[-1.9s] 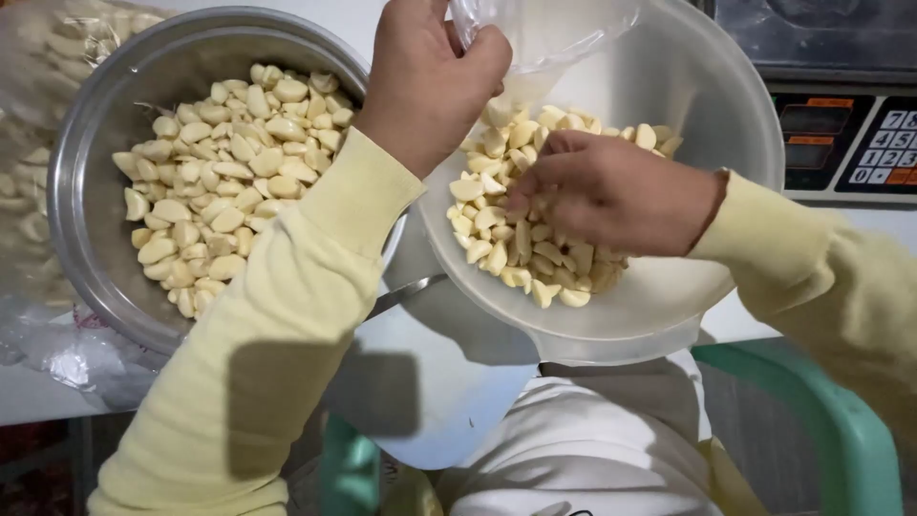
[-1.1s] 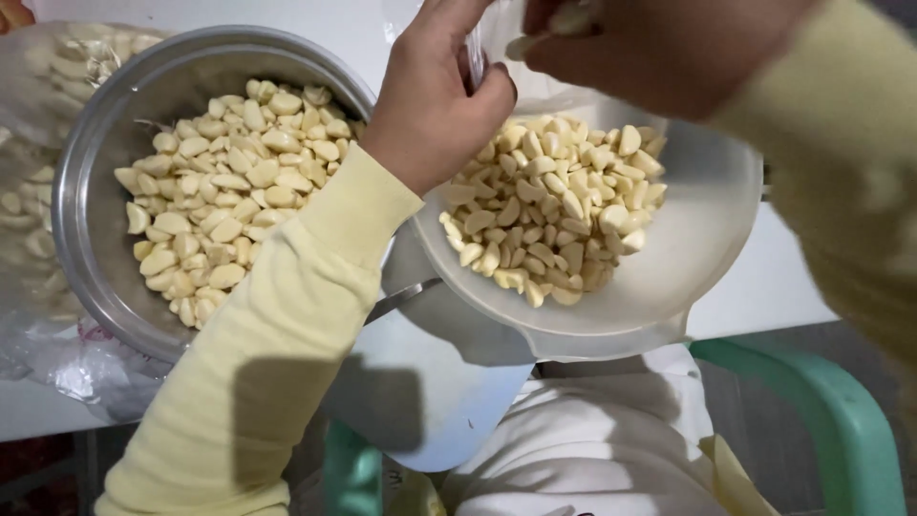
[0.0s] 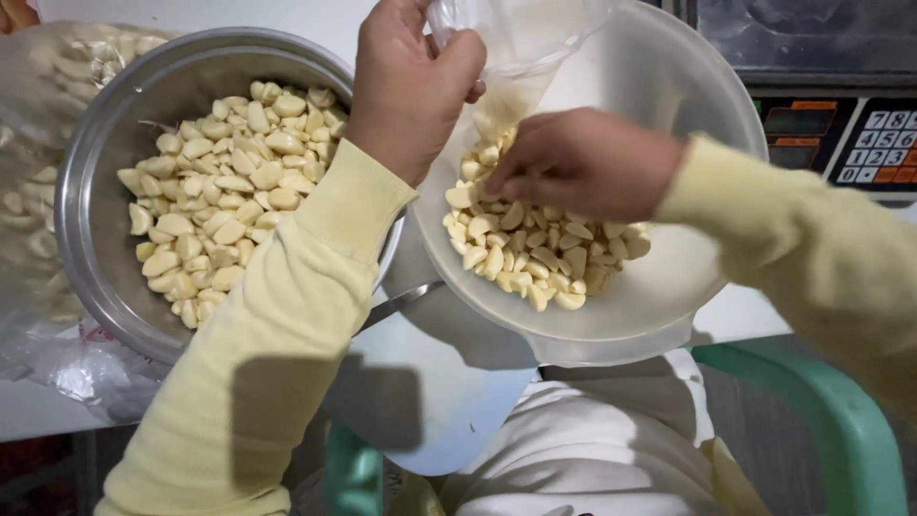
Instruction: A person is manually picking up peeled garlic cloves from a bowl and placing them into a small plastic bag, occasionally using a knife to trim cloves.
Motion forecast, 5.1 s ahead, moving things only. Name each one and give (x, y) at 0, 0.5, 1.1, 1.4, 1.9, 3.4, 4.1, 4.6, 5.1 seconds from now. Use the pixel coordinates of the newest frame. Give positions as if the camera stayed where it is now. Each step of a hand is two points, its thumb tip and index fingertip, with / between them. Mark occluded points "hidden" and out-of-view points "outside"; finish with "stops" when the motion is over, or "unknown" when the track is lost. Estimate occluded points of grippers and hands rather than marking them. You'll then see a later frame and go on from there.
small clear plastic bag: (516, 46) (515, 48) (518, 51) (523, 53) (519, 55) (519, 59) (519, 63) (521, 67) (528, 66)
left hand: (465, 43)/(463, 42) (467, 49)/(463, 51) (472, 49)/(479, 31) (470, 50)/(473, 38) (467, 51)/(472, 31) (514, 79)/outside (470, 55)/(479, 37) (471, 55)/(492, 39) (470, 59)/outside
right hand: (502, 193)/(488, 190) (504, 199)/(526, 188) (508, 170)/(496, 175) (470, 203)/(481, 191) (474, 213)/(475, 207) (549, 36)/outside (517, 230)/(500, 223) (603, 169)/(576, 180) (627, 155)/(592, 149)

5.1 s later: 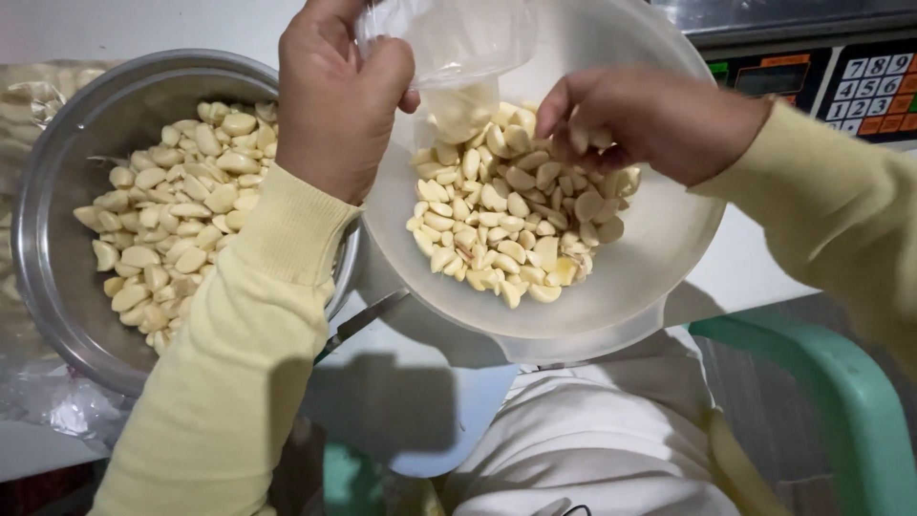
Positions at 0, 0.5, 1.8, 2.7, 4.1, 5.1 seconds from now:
handful of peeled garlic cloves: (590, 138) (540, 183) hidden hidden hidden hidden
left hand: (394, 59)/outside (399, 61)/outside (401, 56)/outside (402, 61)/outside (438, 75)/outside (394, 50)/outside
right hand: (578, 140)/(545, 136) (516, 207)/(524, 201) (578, 207)/(546, 188) (551, 175)/(529, 168) (532, 59)/(448, 16) (605, 187)/(566, 138)

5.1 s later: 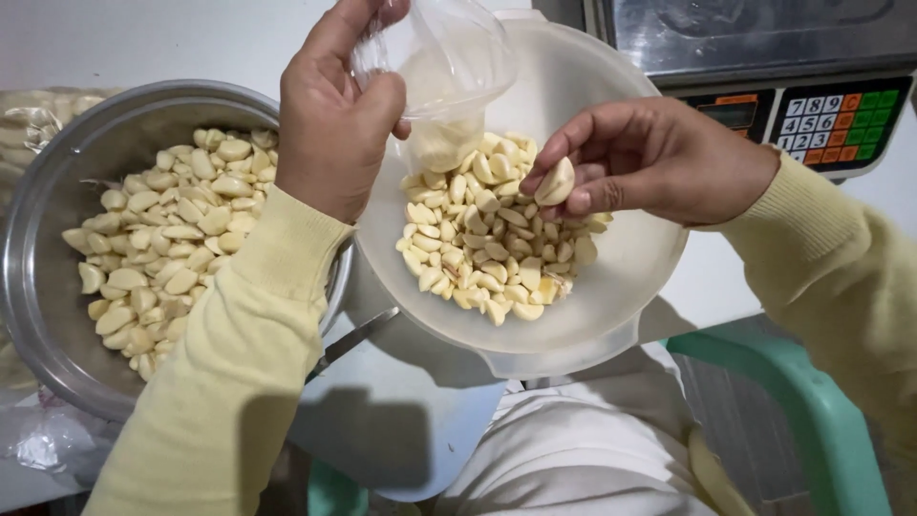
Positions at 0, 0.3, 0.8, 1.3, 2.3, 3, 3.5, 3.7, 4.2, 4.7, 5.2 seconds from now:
small clear plastic bag: (441, 83) (443, 76) (468, 106) (476, 106) (472, 101) (463, 104) (471, 99) (476, 101) (492, 106) (470, 102) (470, 104)
large peeled garlic clove: (555, 182) (556, 171) (508, 141) (497, 143) (505, 135) (510, 132) (507, 134) (506, 139) (506, 149) (508, 146) (512, 111)
left hand: (388, 86)/outside (391, 88)/outside (495, 130)/(489, 125) (478, 126)/(475, 142) (483, 129)/(476, 140) (462, 109)/(459, 121) (480, 133)/(482, 131) (478, 134)/(479, 137) (469, 139)/(473, 148) (469, 132)/(467, 142) (452, 118)/(454, 124)
right hand: (583, 211)/(546, 167) (583, 192)/(539, 152) (514, 173)/(511, 126) (492, 165)/(489, 133) (521, 157)/(494, 122) (537, 142)/(496, 112) (533, 149)/(499, 114) (531, 151)/(494, 121) (530, 155)/(492, 129) (530, 159)/(496, 108) (524, 133)/(506, 89)

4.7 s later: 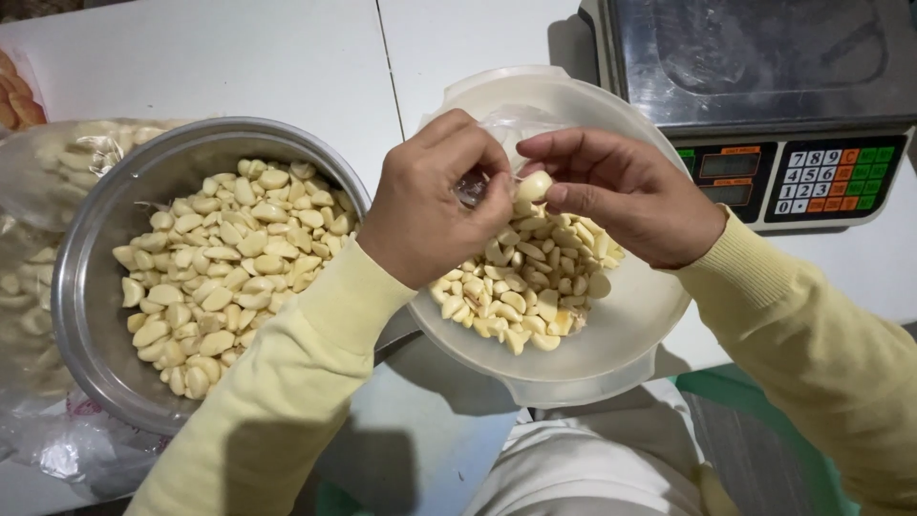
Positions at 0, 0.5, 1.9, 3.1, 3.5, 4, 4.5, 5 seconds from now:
small clear plastic bag: (502, 148) (500, 148) (482, 137) (490, 129) (470, 138) (468, 141) (489, 146) (435, 133)
large peeled garlic clove: (533, 186) (538, 156) hidden hidden hidden hidden hidden hidden
left hand: (499, 174)/(497, 182) (483, 160)/(485, 165) (417, 102)/(421, 151) (443, 107)/(447, 95) (435, 101)/(426, 92) (438, 121)/(443, 74) (456, 145)/(481, 90) (386, 96)/(388, 60)
right hand: (552, 198)/(522, 152) (548, 175)/(533, 136) (545, 199)/(529, 191) (619, 166)/(597, 142) (614, 166)/(603, 141) (604, 175)/(613, 122) (607, 151)/(612, 115) (553, 260)/(539, 239)

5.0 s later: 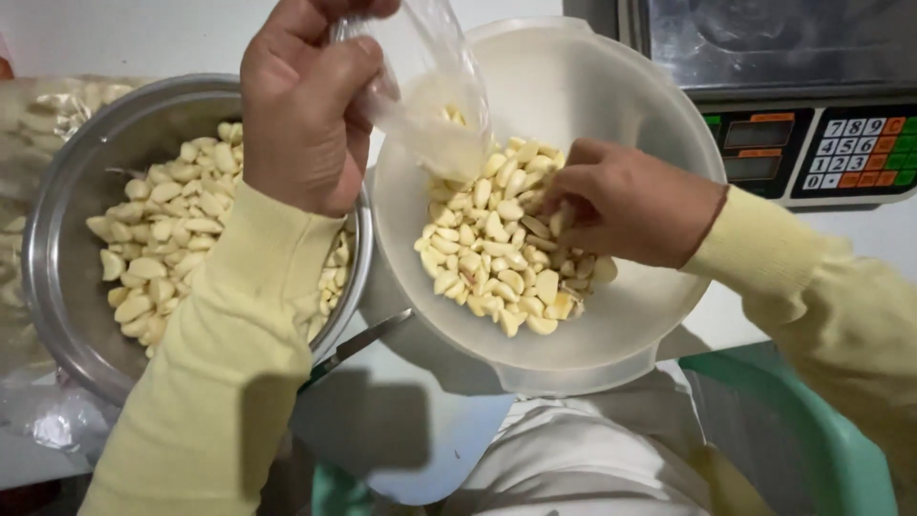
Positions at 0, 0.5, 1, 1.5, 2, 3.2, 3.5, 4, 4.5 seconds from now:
small clear plastic bag: (433, 93) (418, 102) (414, 99) (408, 92) (409, 94) (415, 100) (416, 101) (420, 104) (425, 84)
handful of peeled garlic cloves: hidden hidden hidden hidden (473, 193) (523, 155) (532, 175) (534, 179) (577, 184)
left hand: (375, 48)/(377, 3) (355, 28)/(310, 57) (342, 14)/(292, 35) (333, 7)/(281, 45) (342, 13)/(286, 43) (348, 20)/(314, 54) (351, 21)/(312, 37) (353, 42)/(340, 67) (371, 40)/outside
right hand: (561, 238)/(547, 215) (502, 166)/(474, 165) (518, 214)/(525, 216) (447, 200)/(445, 188) (438, 222)/(444, 213) (503, 178)/(512, 167) (522, 197)/(522, 184) (522, 216)/(498, 195) (566, 234)/(528, 193)

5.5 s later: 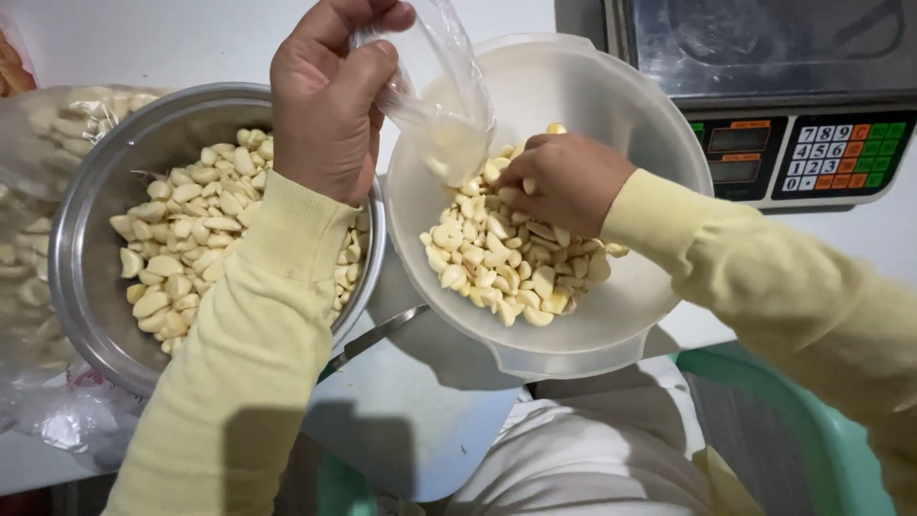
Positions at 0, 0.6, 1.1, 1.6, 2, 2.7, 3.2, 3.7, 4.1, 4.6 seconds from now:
small clear plastic bag: (441, 97) (441, 85) (486, 114) (449, 96) (433, 95) (434, 100) (435, 86) (431, 76) (433, 83) (436, 92)
handful of peeled garlic cloves: (530, 185) (561, 176) (539, 94) hidden hidden hidden hidden hidden hidden hidden
pair of peeled garlic cloves: hidden hidden hidden hidden hidden (503, 190) (556, 168) (564, 180) (554, 177) (506, 183)
left hand: (391, 51)/outside (398, 57)/outside (464, 120)/(501, 30) (407, 79)/outside (378, 49)/outside (379, 46)/(383, 25) (386, 49)/outside (387, 51)/outside (386, 53)/outside (386, 53)/outside
right hand: (506, 196)/(500, 189) (567, 190)/(528, 170) (551, 44)/(506, 60) (499, 43)/(457, 10) (509, 171)/(493, 155) (518, 182)/(503, 189) (559, 152)/(511, 155) (568, 168)/(523, 158) (565, 183)/(537, 158) (474, 204)/(470, 198)

